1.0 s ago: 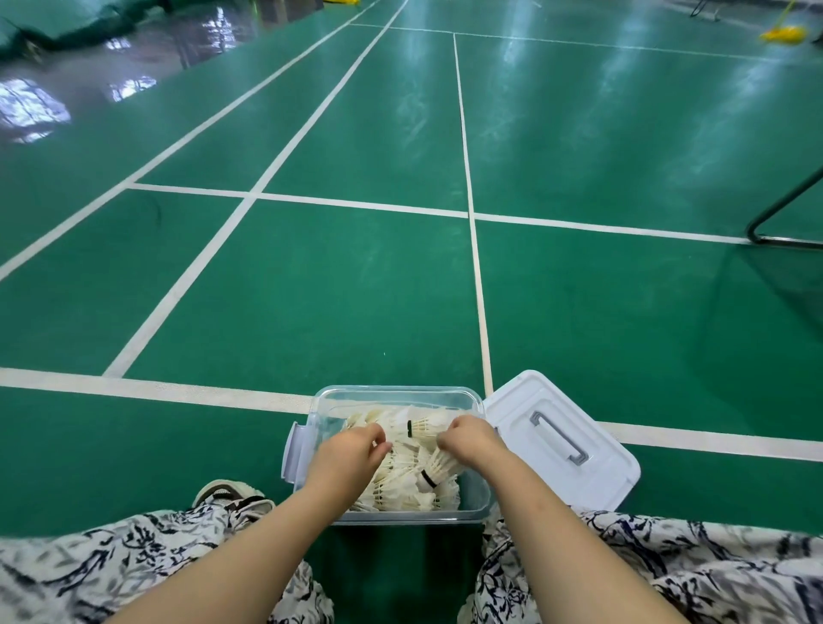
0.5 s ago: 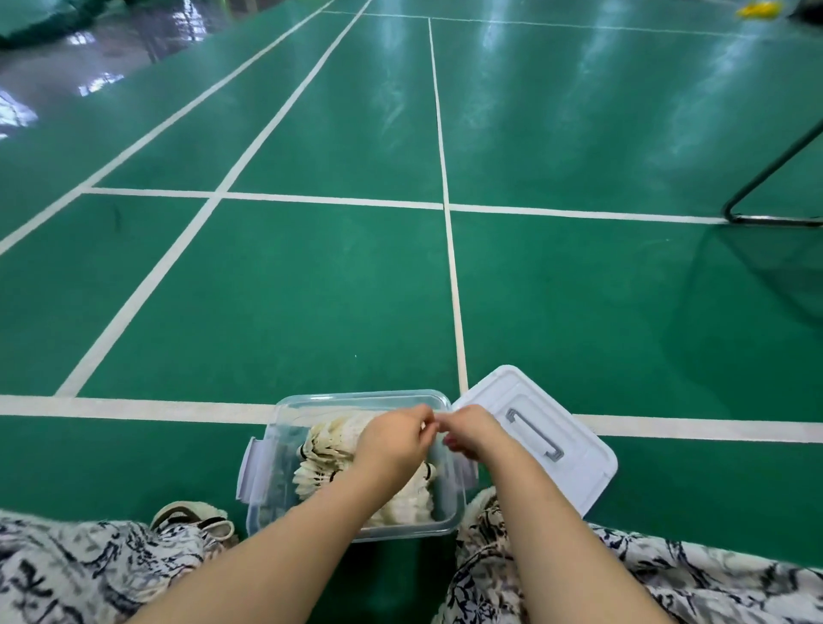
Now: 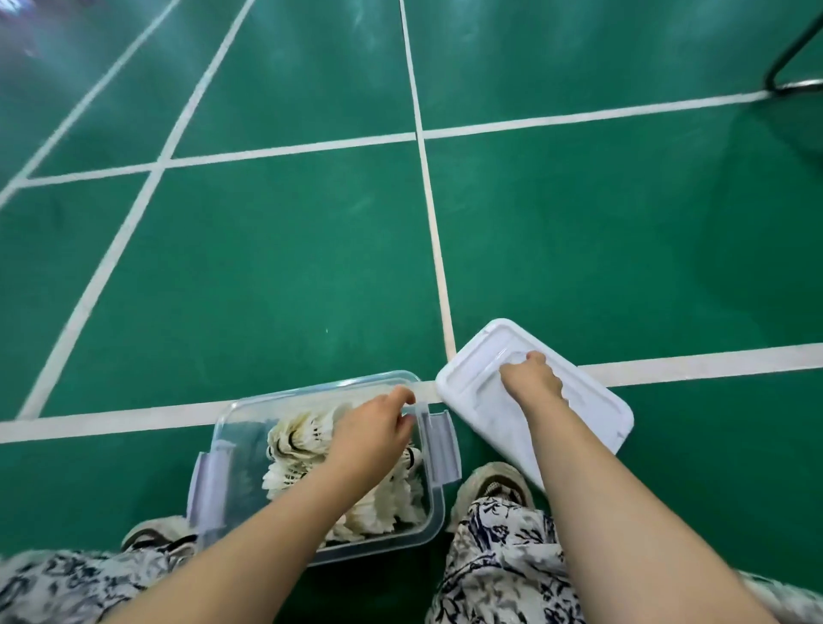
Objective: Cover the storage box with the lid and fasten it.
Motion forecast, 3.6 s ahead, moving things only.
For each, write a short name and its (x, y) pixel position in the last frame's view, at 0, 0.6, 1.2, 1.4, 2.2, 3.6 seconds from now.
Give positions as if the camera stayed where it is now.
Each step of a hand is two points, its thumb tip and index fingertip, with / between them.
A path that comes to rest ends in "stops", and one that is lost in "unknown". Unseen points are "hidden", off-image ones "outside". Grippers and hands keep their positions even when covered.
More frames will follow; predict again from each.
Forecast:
white plastic lid with gray handle: (534, 403) (513, 362) (343, 452) (317, 466) (312, 477) (325, 409)
clear storage box with side latches: (321, 471) (321, 471) (321, 471) (321, 471) (321, 471) (327, 426)
left hand: (414, 401)/(416, 388) (398, 399)/(400, 386) (166, 465)/(176, 472) (188, 466)/(209, 485) (206, 473)/(198, 472) (227, 400)/(225, 421)
right hand: (512, 371)/(527, 359) (520, 340)/(508, 338) (323, 417)/(324, 433) (285, 446)/(300, 453) (278, 459)/(292, 449) (414, 353)/(429, 374)

